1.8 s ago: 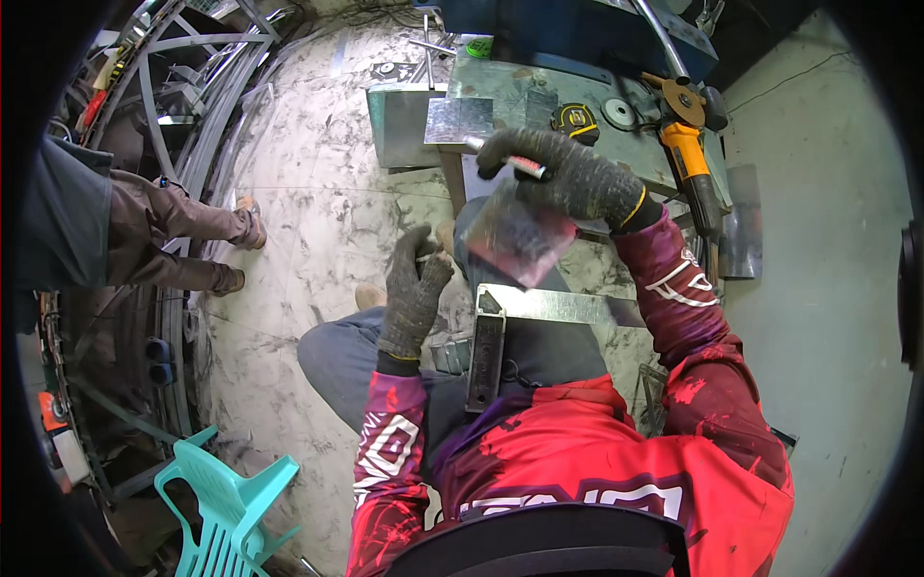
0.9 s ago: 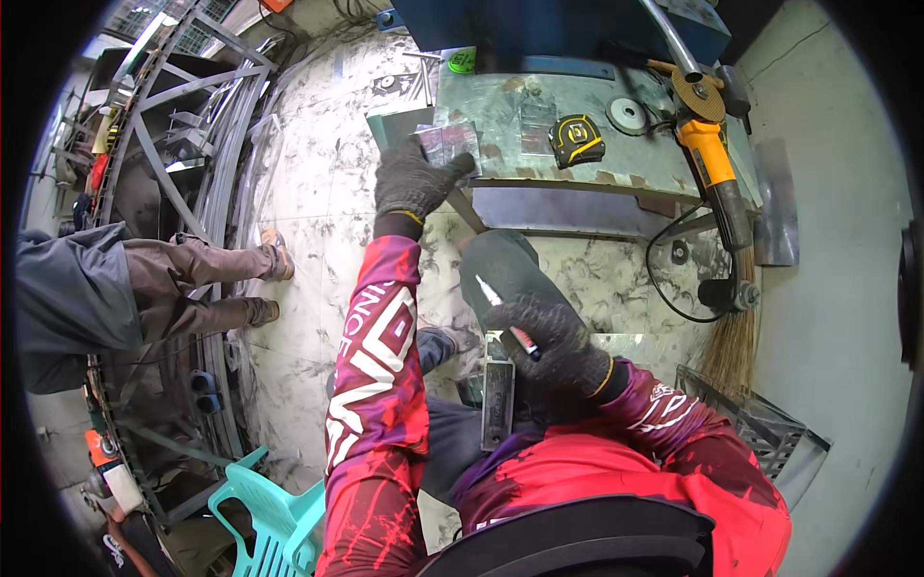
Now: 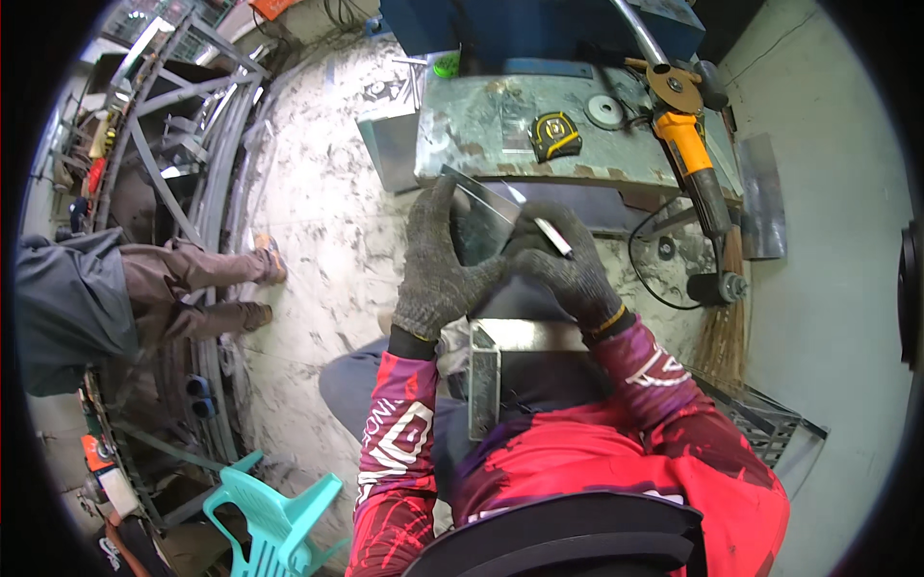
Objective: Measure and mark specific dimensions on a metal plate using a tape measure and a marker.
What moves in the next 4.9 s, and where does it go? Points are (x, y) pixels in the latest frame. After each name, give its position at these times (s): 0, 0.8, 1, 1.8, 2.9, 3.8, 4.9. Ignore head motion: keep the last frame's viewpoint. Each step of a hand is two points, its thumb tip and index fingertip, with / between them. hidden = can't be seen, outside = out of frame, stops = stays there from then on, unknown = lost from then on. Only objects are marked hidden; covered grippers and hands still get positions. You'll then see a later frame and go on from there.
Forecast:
white marker with red label: (543, 225) (536, 239) (545, 240) (534, 220) (529, 230) (530, 226) (492, 309)
shiny square metal plate: (484, 228) (503, 252) (508, 246) (494, 280) (499, 271) (499, 271) (448, 146)
shiny square metal plate: (478, 218) (490, 257) (496, 251) hidden hidden hidden (441, 146)
left hand: (499, 257)/(445, 179) (530, 277)/(464, 219) (527, 273)/(471, 218) (466, 279)/(467, 255) (488, 309)/(473, 266) (489, 311)/(475, 254) (447, 192)/(428, 161)
right hand: (520, 262)/(522, 222) (519, 267)/(518, 235) (522, 259)/(526, 227) (516, 248)/(510, 213) (527, 257)/(514, 223) (526, 256)/(514, 219) (487, 337)/(481, 299)

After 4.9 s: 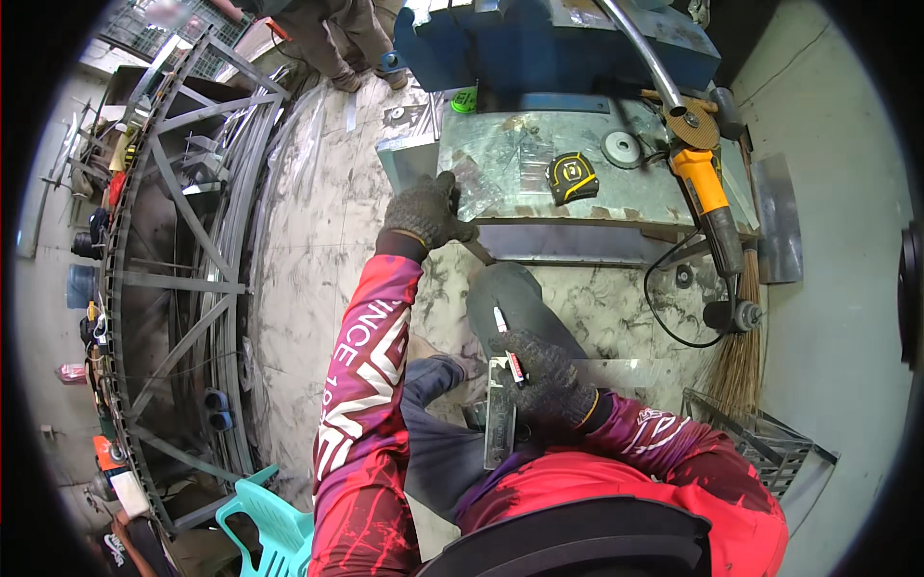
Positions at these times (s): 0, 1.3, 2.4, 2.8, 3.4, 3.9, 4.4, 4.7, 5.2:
white marker with red label: (510, 349) (509, 352) hidden hidden (512, 345) (536, 319) (566, 274) (566, 280) (569, 287)
shiny square metal plate: (462, 185) (450, 199) stops
shiny square metal plate: hidden outside outside outside outside (460, 309) (516, 305) (520, 312) (523, 323)
left hand: (468, 231)/(450, 198) outside outside outside outside (465, 332)/(456, 317) (485, 335)/(455, 312) (513, 388)/(481, 349) (514, 399)/(486, 352)
right hand: (503, 375)/(499, 339) (502, 380)/(497, 348) (502, 374)/(498, 340) (502, 370)/(499, 337) (504, 373)/(500, 340) (522, 340)/(522, 311) (549, 294)/(549, 262) (556, 298)/(551, 267) (560, 307)/(554, 276)

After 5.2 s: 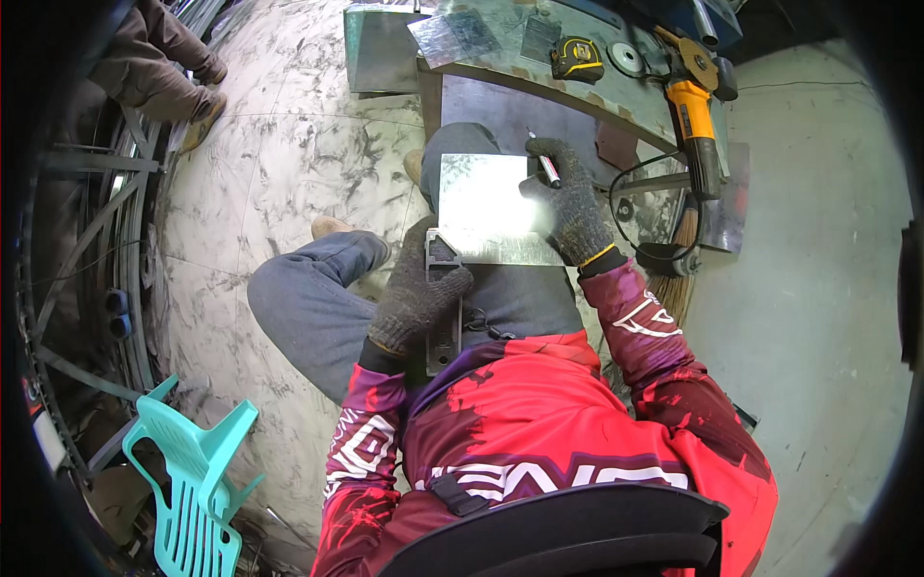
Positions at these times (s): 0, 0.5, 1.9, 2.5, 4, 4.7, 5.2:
white marker with red label: (547, 164) (533, 161) (601, 44) (554, 117) (541, 129) (545, 136) (536, 134)
yellow and black tape measure: (576, 58) (576, 58) (581, 80) (526, 168) (531, 180) stops
shiny square metal plate: (487, 193) (475, 188) (471, 169) (458, 153) (460, 171) stops
left hand: (467, 277)/(436, 221) (431, 206)/(429, 190) (438, 189)/(426, 165) (478, 182)/(465, 144) (428, 208)/(431, 194) stops
right hand: (533, 183)/(534, 149) (521, 173)/(522, 144) (582, 86)/(594, 58) (538, 185)/(536, 141) (544, 190)/(535, 153) (545, 193)/(542, 167) (540, 193)/(534, 159)

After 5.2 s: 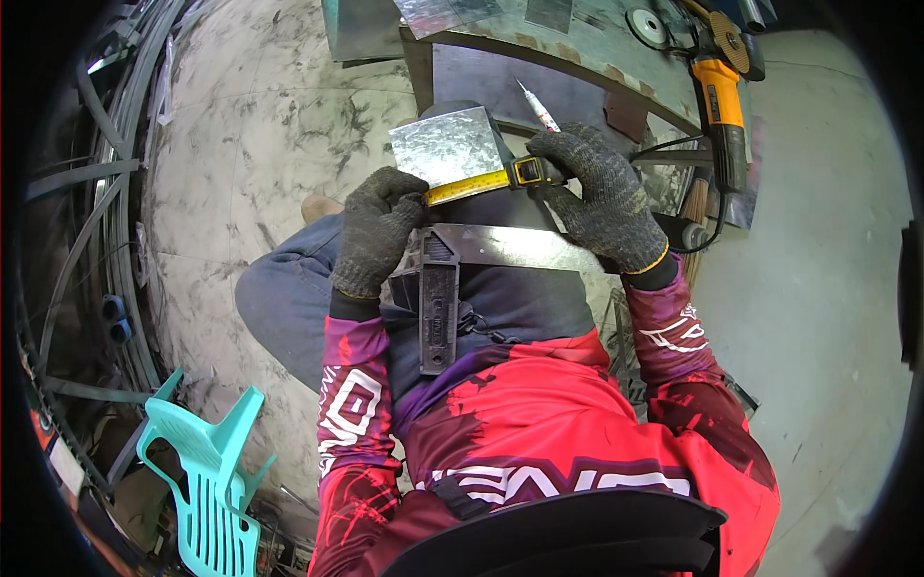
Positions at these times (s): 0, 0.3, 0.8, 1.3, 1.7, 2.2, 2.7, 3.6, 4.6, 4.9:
white marker with red label: (541, 113) (548, 110) (627, 161) (532, 230) (532, 241) (522, 240) stops
right hand: (545, 181)/(539, 143) (549, 186)/(544, 138) (597, 180)/(599, 158) (498, 233)/(497, 201) (490, 238)/(498, 214) (481, 235)/(493, 216) (478, 234)/(489, 215) (479, 234)/(489, 217) (478, 234)/(488, 216) (484, 239)/(493, 221)

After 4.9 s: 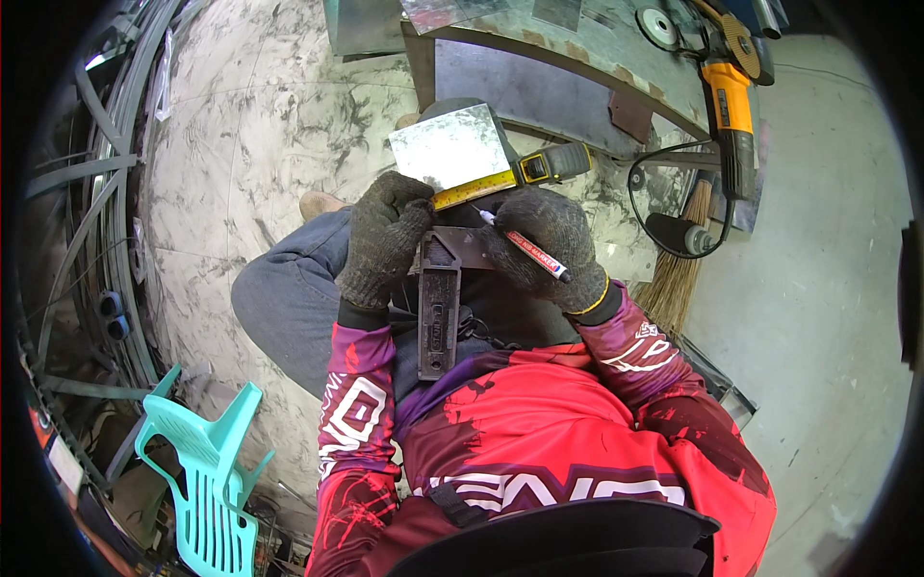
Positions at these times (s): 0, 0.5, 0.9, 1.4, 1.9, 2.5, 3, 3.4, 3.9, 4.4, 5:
white marker with red label: (524, 245) (579, 169) (580, 183) (582, 172) (585, 162) (592, 147) (587, 143) (579, 139) (579, 136) (580, 136) (533, 203)
yellow and black tape measure: (550, 164) (545, 166) (545, 179) (546, 165) (548, 161) (555, 144) (549, 140) (542, 138) (542, 138) (537, 135) (548, 132)
shiny square metal plate: (450, 151) (451, 152) (455, 163) (458, 153) (461, 150) (484, 192) (487, 199) (482, 200) (482, 206) (471, 203) (463, 214)
left hand: (426, 205)/(427, 196) (425, 200)/(427, 195) (433, 208)/(429, 182) (429, 197)/(392, 131) (431, 196)/(403, 128) (421, 184)/(425, 165) (427, 174)/(430, 168) (426, 171)/(427, 168) (426, 173)/(428, 168) (412, 171)/(419, 169) (416, 180)/(416, 176)
right hand: (486, 242)/(496, 225) (531, 191)/(559, 139) (527, 198)/(551, 152) (531, 182)/(550, 133) (533, 184)/(556, 132) (542, 167)/(559, 114) (537, 164)/(555, 110) (530, 160)/(547, 106) (527, 159)/(543, 105) (527, 148)/(541, 99) (484, 195)/(486, 164)

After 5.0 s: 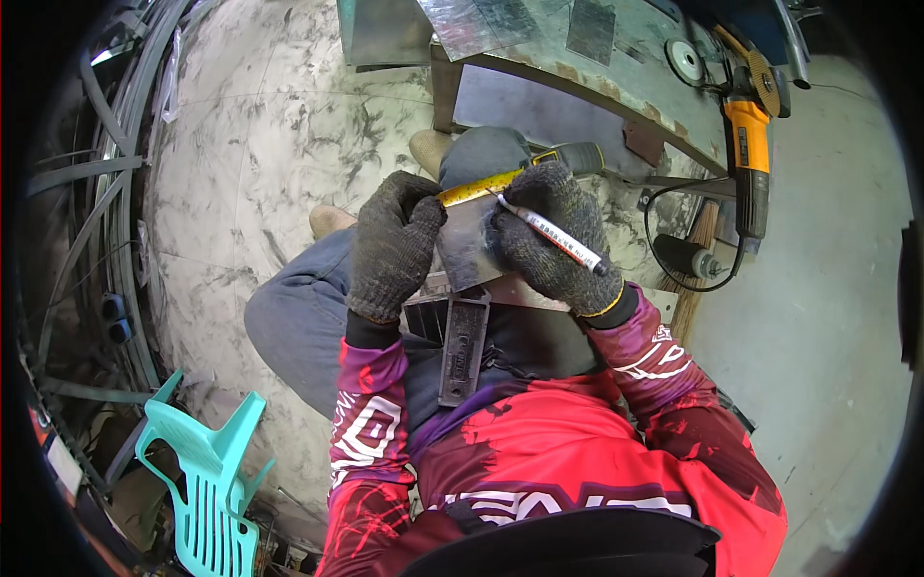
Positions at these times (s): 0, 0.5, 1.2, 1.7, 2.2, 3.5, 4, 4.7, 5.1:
white marker with red label: (552, 234) (622, 177) (550, 240) (542, 246) (540, 247) (562, 258) (626, 174) (531, 256) (526, 256)
right hand: (504, 224)/(507, 193) (580, 160)/(586, 123) (500, 233)/(511, 213) (494, 237)/(503, 221) (493, 238)/(500, 220) (507, 241)/(522, 223) (590, 149)/(597, 116) (499, 251)/(496, 223) (495, 254)/(489, 226)

